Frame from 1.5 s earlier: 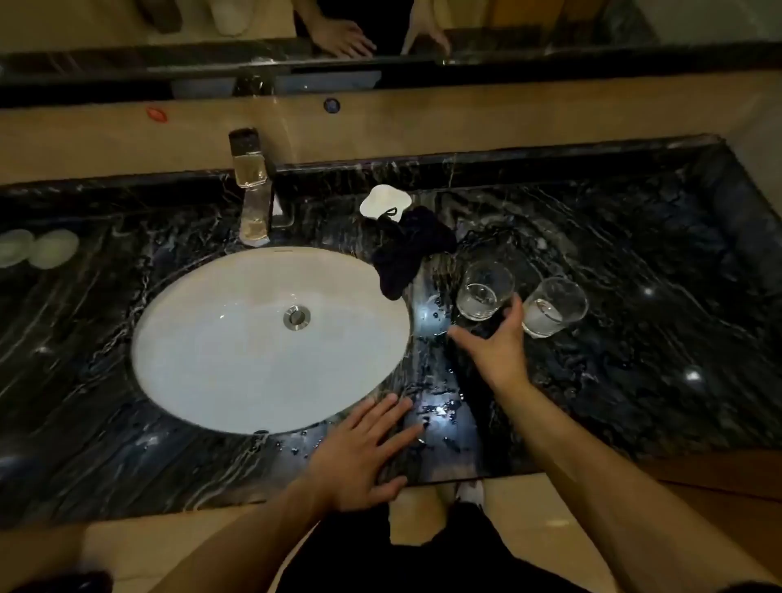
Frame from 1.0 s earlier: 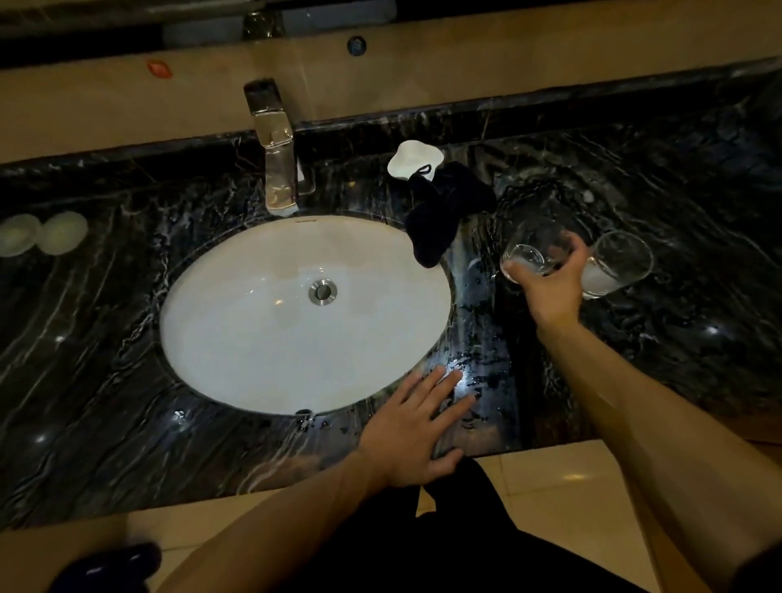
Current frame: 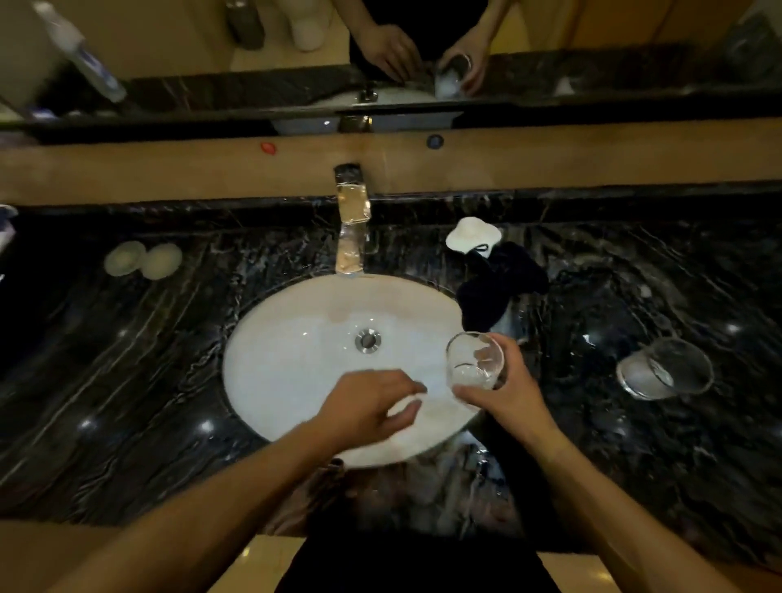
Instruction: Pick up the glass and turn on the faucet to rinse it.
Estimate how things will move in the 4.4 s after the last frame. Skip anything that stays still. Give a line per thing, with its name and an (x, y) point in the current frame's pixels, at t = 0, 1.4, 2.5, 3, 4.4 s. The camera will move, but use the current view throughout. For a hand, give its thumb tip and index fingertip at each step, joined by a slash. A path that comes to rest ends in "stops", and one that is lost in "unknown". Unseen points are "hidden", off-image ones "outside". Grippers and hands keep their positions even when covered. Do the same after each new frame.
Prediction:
clear drinking glass: (473, 364) (354, 289) (353, 299) (368, 348) (363, 298)
chrome faucet lever handle: (352, 196) (356, 187) (367, 190) stops
left hand: (418, 402)/(425, 390) (342, 198)/(354, 182) (226, 347)/(200, 321) stops
right hand: (454, 391)/(477, 339) (341, 314)/(359, 268) (338, 320)/(362, 278) (352, 341)/(371, 336) (342, 310)/(373, 281)

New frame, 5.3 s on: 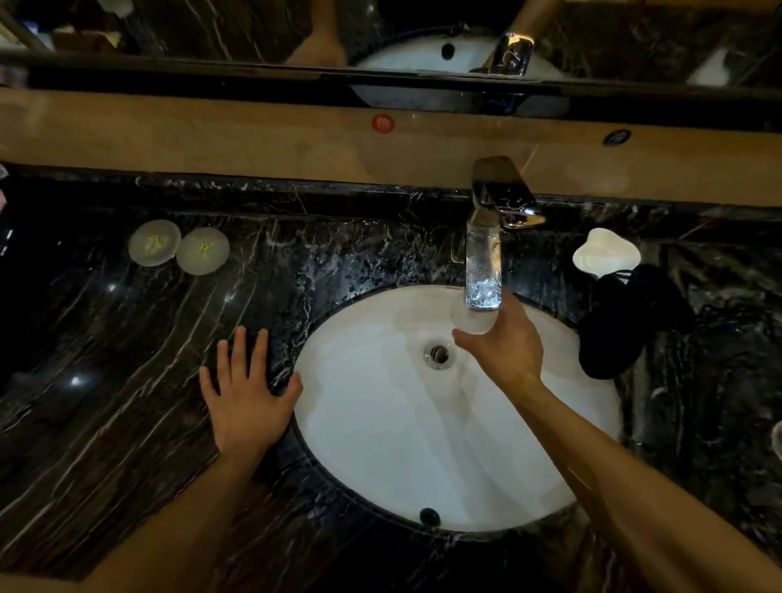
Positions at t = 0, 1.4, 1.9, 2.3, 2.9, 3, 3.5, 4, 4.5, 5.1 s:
clear drinking glass: (474, 312) (483, 334) (446, 332) (474, 310) (446, 330) (448, 320) (486, 326) (479, 350) (468, 319) (465, 340)
right hand: (454, 331)/(484, 285) (460, 339)/(488, 295) (437, 350)/(451, 304) (451, 326)/(483, 279) (434, 352)/(453, 303) (429, 343)/(456, 298) (471, 320)/(493, 292) (479, 324)/(453, 351) (478, 294)/(494, 291) (481, 304)/(452, 321)

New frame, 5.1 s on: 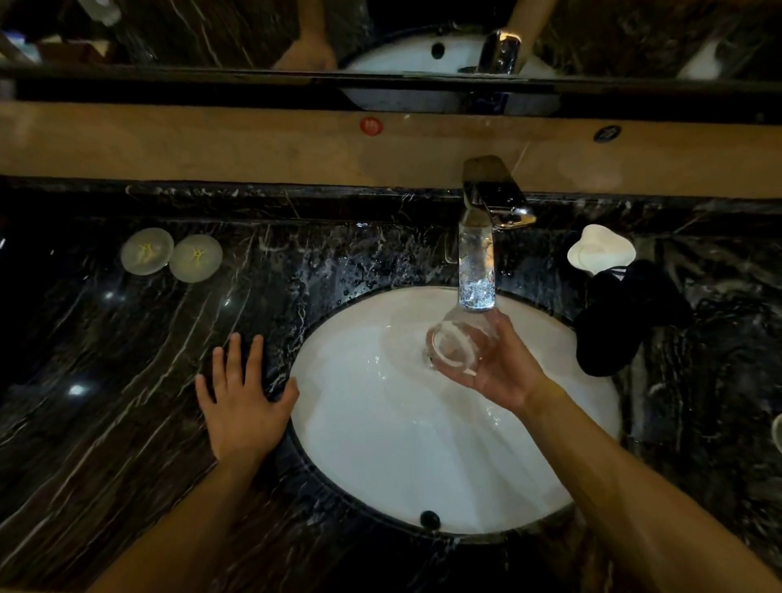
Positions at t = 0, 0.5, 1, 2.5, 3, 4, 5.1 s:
clear drinking glass: (461, 341) (455, 333) (465, 343) (465, 324) (466, 366) (502, 370) (579, 430)
left hand: (291, 378)/(254, 339) (292, 380)/(254, 340) (292, 379)/(255, 340) (291, 380)/(255, 340) (291, 380)/(254, 340) (297, 372)/(258, 339) (490, 253)/(503, 208)
right hand: (475, 305)/(448, 322) (432, 351)/(460, 305) (444, 345)/(465, 311) (445, 344)/(469, 295) (466, 337)/(457, 345) (474, 393)/(503, 341) (544, 454)/(583, 394)

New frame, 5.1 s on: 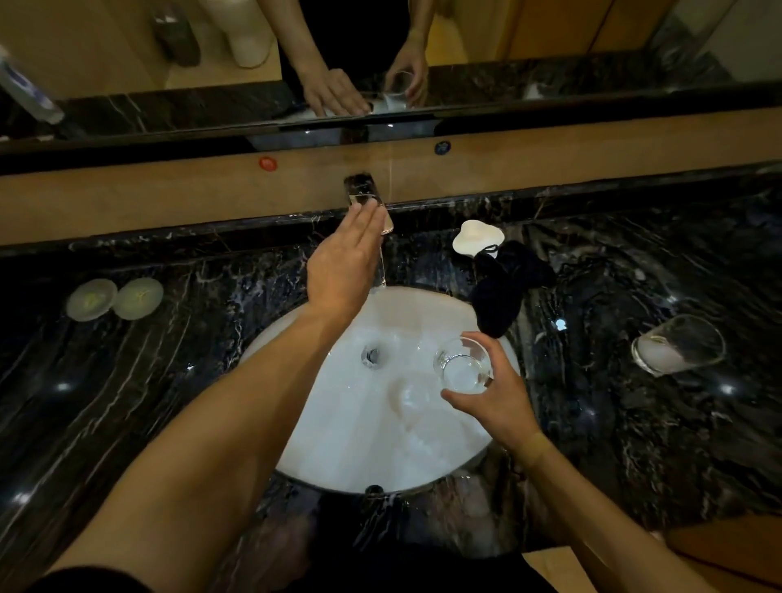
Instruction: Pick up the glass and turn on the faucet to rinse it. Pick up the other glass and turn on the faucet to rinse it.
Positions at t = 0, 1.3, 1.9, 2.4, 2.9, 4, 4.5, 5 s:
clear drinking glass: (464, 367) (471, 366) (547, 328) (585, 316) (575, 308) stops
clear drinking glass: (678, 346) (678, 346) (678, 346) (678, 346) (678, 346) (672, 344) (633, 372) (504, 380)
left hand: (371, 241)/(373, 207) (428, 500)/(445, 461) (504, 498)/(525, 453) (581, 459)/(586, 407) (580, 459)/(584, 405) (584, 458)/(584, 408) (579, 461)/(582, 413) (443, 399)/(441, 379)
right hand: (443, 394)/(462, 337) (503, 379)/(467, 355) (530, 359)/(550, 306) (572, 334)/(608, 296) (565, 322)/(596, 286) (651, 361)/(694, 322) (619, 395)/(640, 348) (494, 415)/(501, 358)

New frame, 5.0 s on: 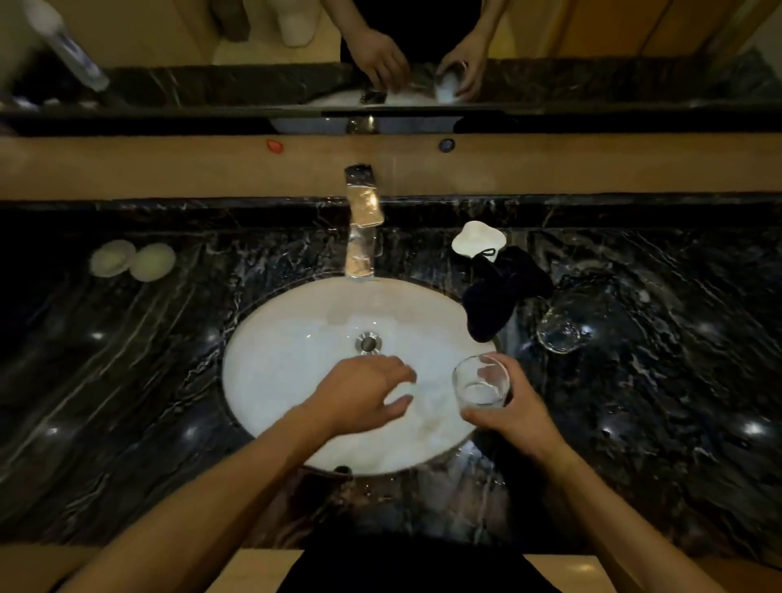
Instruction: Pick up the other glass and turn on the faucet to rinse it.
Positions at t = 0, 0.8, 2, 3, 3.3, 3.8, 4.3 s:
clear drinking glass: (481, 384) (372, 299) (373, 298) (360, 304) (368, 294) (384, 351) (389, 359)
left hand: (413, 394)/(416, 374) (358, 230)/(367, 197) (253, 271)/(230, 249) (229, 347)/(204, 316) stops
right hand: (463, 416)/(478, 362) (350, 319)/(373, 276) (350, 319)/(374, 274) (341, 324)/(365, 280) (350, 314)/(371, 274) (357, 343)/(374, 331) (363, 342)/(381, 353)

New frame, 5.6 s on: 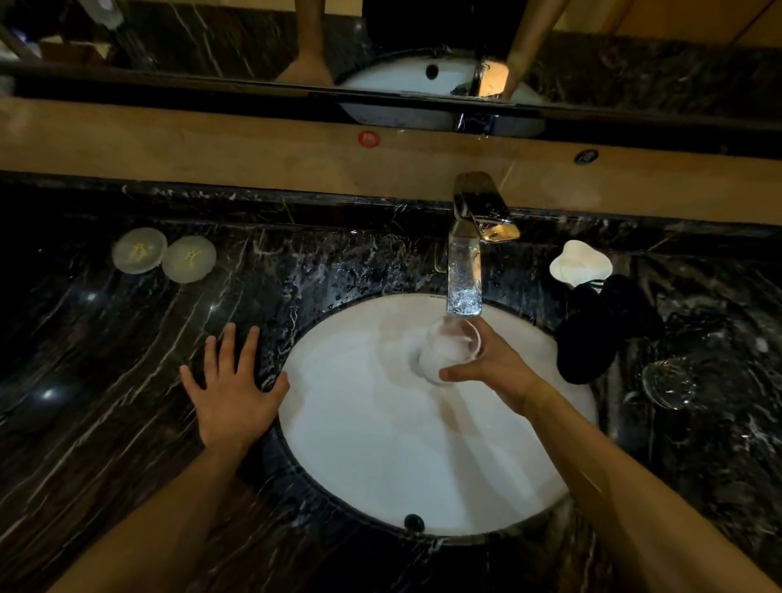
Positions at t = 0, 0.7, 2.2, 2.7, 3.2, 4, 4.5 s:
clear drinking glass: (450, 350) (463, 320) (474, 335) (440, 390) (447, 396) (440, 339) (459, 335)
right hand: (437, 377)/(444, 322) (443, 343)/(471, 291) (453, 361)/(478, 311) (432, 389)/(431, 364) (445, 366)/(428, 395) (422, 359)/(445, 312) (439, 352)/(454, 308)

